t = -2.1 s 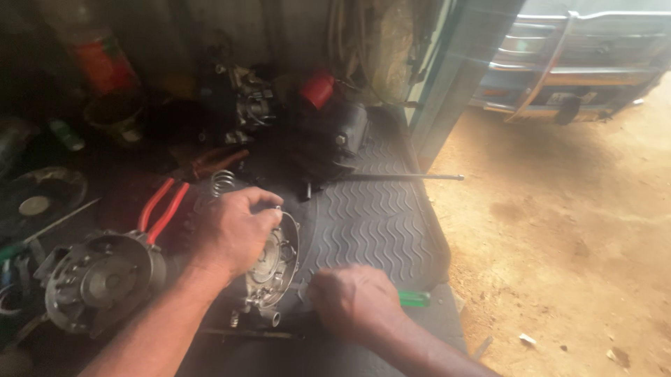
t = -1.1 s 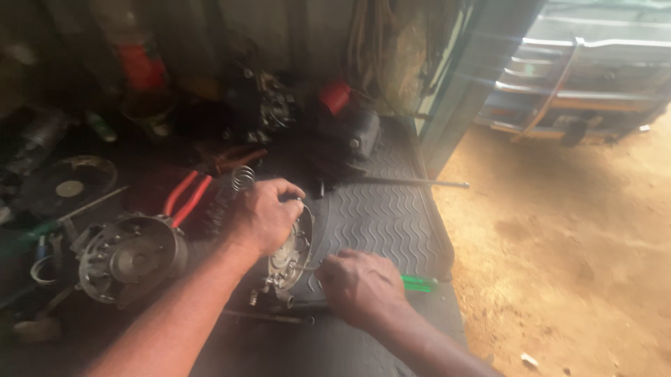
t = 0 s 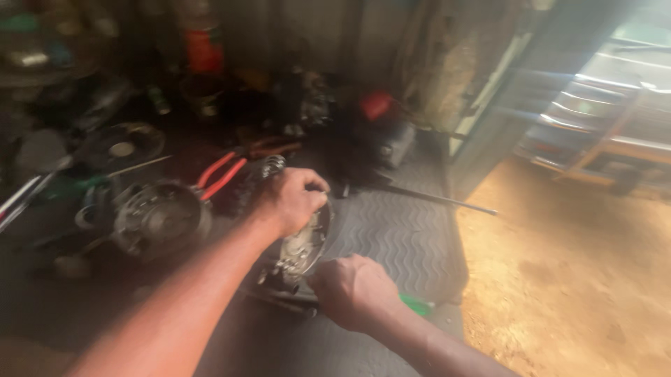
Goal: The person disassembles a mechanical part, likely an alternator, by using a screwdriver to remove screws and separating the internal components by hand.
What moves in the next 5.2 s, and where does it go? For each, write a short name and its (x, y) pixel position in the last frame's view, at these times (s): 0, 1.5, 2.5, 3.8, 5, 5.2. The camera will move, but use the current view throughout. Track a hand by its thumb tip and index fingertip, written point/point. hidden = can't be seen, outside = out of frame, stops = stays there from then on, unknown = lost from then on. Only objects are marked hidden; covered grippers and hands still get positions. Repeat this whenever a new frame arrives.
green-handled screwdriver: (407, 303) (403, 314) (418, 319) (405, 316) (427, 278) (449, 299)
right hand: (318, 283)/(331, 292) (334, 299)/(312, 268) (332, 281)/(315, 271) (328, 292)/(315, 273) (316, 270)/(319, 275) (366, 269)/(360, 267)

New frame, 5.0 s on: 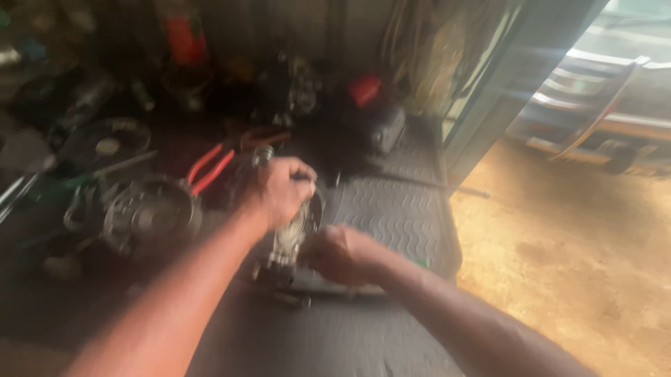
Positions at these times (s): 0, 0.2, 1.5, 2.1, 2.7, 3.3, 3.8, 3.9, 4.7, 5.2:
green-handled screwdriver: (416, 262) (443, 284) (438, 306) (433, 298) (402, 288) (420, 315) (436, 339) (438, 345) (384, 186) (334, 190)
round metal housing with brass-coloured cover: (291, 228) (291, 226) (305, 199) (310, 204) (297, 207) (301, 213) (295, 207) (293, 208) (294, 232) (294, 232)
left hand: (309, 191)/(309, 183) (307, 189)/(307, 179) (327, 198)/(312, 148) (333, 169)/(334, 156) (331, 172)/(333, 165) (332, 174)/(335, 165) (320, 181)/(329, 165) (314, 182)/(325, 165) (233, 285)/(233, 265) (228, 204)/(229, 189)
right hand: (305, 261)/(309, 267) (356, 258)/(350, 256) (368, 278)/(365, 246) (363, 269)/(358, 241) (327, 255)/(325, 249) (312, 253)/(307, 248) (372, 276)/(368, 265) (376, 280)/(371, 271) (319, 185)/(300, 173) (387, 258)/(392, 239)

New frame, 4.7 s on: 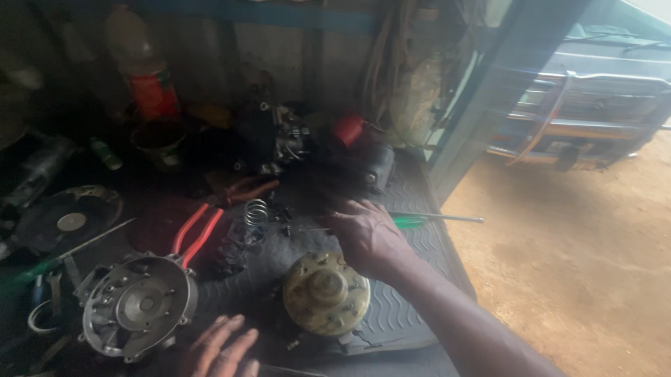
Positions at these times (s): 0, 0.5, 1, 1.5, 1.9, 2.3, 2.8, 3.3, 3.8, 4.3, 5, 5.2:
green-handled screwdriver: (401, 222) (346, 237) stops
round metal housing with brass-coloured cover: (326, 293) (326, 293) (326, 293) (326, 293) (324, 293) (327, 291) (321, 290) (325, 294) (348, 273) (341, 272) (327, 292) (325, 286)
dark rag: (241, 245) (241, 245) (222, 238) (388, 287) (348, 265) (346, 262) (317, 310) (340, 300) (323, 280) (283, 287) (303, 246) (350, 240)
metal coil spring: (256, 214) (256, 214) (238, 209) stops
left hand: (253, 355)/(250, 333) (231, 261)/(229, 244) (206, 267)/(192, 248) (321, 336)/(275, 275) (331, 343)/(274, 269) (333, 344)/(278, 266) (322, 345)/(281, 275) (326, 343)/(280, 276) (309, 328)/(303, 286) (328, 342)/(276, 258) (324, 342)/(267, 258) (324, 341)/(267, 256)
right hand: (341, 233)/(318, 222) (416, 297)/(417, 275) (421, 278)/(418, 257) (416, 293)/(407, 269) (348, 263)/(338, 256) (351, 263)/(340, 262) (325, 335)/(307, 319) (339, 351)/(320, 334) (307, 341)/(295, 315) (285, 305)/(270, 286) (315, 271)/(313, 259) (340, 246)/(340, 241)

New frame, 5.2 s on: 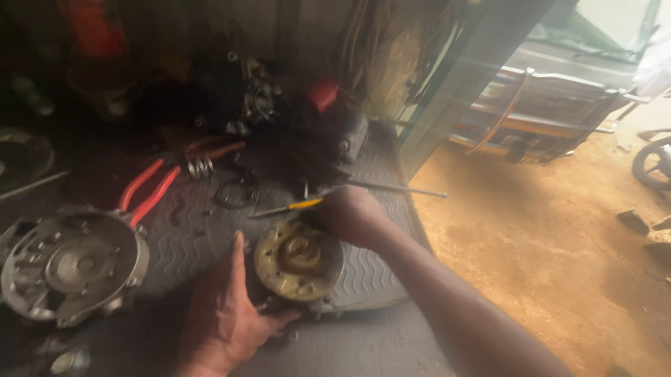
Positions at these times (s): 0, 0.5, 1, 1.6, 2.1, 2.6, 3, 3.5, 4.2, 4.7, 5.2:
round metal housing with brass-coloured cover: (298, 260) (298, 258) (295, 264) (296, 260) (287, 256) (288, 256) (284, 255) (274, 267) (256, 238) (289, 266) (272, 258)
dark rag: (323, 216) (311, 325) (337, 262) (330, 231) (330, 277) (349, 227) (321, 244) (352, 267) stops
left hand: (294, 315)/(237, 226) (298, 309)/(246, 235) (301, 314)/(244, 239) (299, 314)/(249, 238) (294, 311)/(234, 243) (271, 312)/(235, 217) (286, 307)/(270, 212) (305, 303)/(246, 232) (295, 261)/(227, 229) (299, 307)/(290, 209) (273, 220)/(245, 211)
right hand: (313, 221)/(313, 217) (302, 343)/(309, 325) (341, 275)/(341, 262) (333, 231)/(328, 225) (338, 275)/(342, 263) (360, 227)/(349, 216) (330, 246)/(326, 240) (369, 268)/(358, 258) (366, 264)/(370, 255) stops

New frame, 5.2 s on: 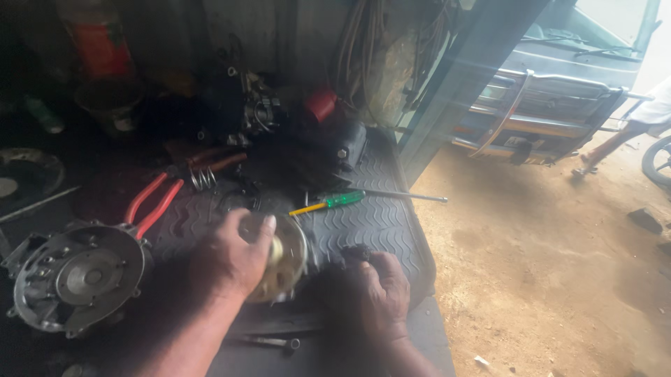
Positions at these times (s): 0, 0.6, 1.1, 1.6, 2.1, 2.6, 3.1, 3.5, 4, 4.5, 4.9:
round metal housing with brass-coloured cover: (273, 259) (276, 268) (285, 264) stops
dark rag: (350, 264) (352, 262) (298, 236) (301, 228) (330, 232) (312, 230) (298, 215) (300, 214) (308, 237) (324, 254) (325, 247)
left hand: (274, 222)/(247, 213) (298, 238)/(262, 202) (289, 243)/(286, 221) (289, 241)/(284, 220) (291, 245)/(289, 224) stops
right hand: (366, 263)/(368, 256) (370, 264)/(366, 257) (301, 235)/(301, 224) (313, 239)/(308, 231) (334, 240)/(323, 235) (330, 229)/(325, 225) (305, 231)/(298, 217) (306, 217)/(304, 215) (319, 245)/(315, 237) (340, 246)/(336, 234) (333, 264)/(347, 255)

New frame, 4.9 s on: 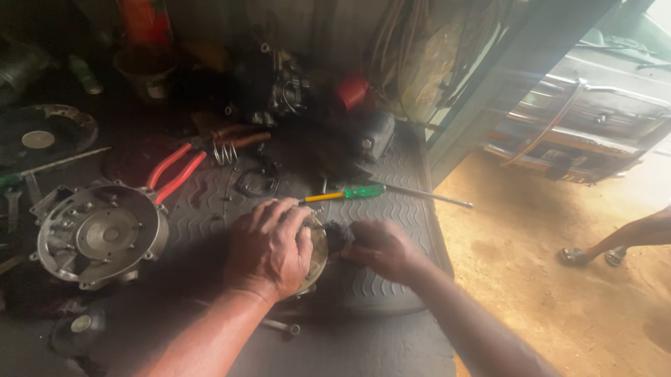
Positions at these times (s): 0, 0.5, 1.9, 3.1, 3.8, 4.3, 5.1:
round metal housing with brass-coloured cover: (297, 251) (302, 253) (284, 253) (253, 256) (260, 263) (258, 262) (249, 263)
dark rag: (335, 239) (320, 217) (334, 212) (333, 199) (312, 248) (353, 244) (289, 205)
left hand: (304, 233)/(303, 212) (306, 230)/(307, 210) (304, 243)/(295, 197) (279, 247)/(264, 204) (272, 244)/(256, 211) (271, 244)/(252, 211) (264, 246)/(246, 209)
right hand: (342, 257)/(358, 250) (333, 225)/(332, 222) (344, 214)/(342, 205) (351, 202)/(346, 198) (317, 266)/(305, 249) (367, 252)/(354, 229) (293, 207)/(290, 204)

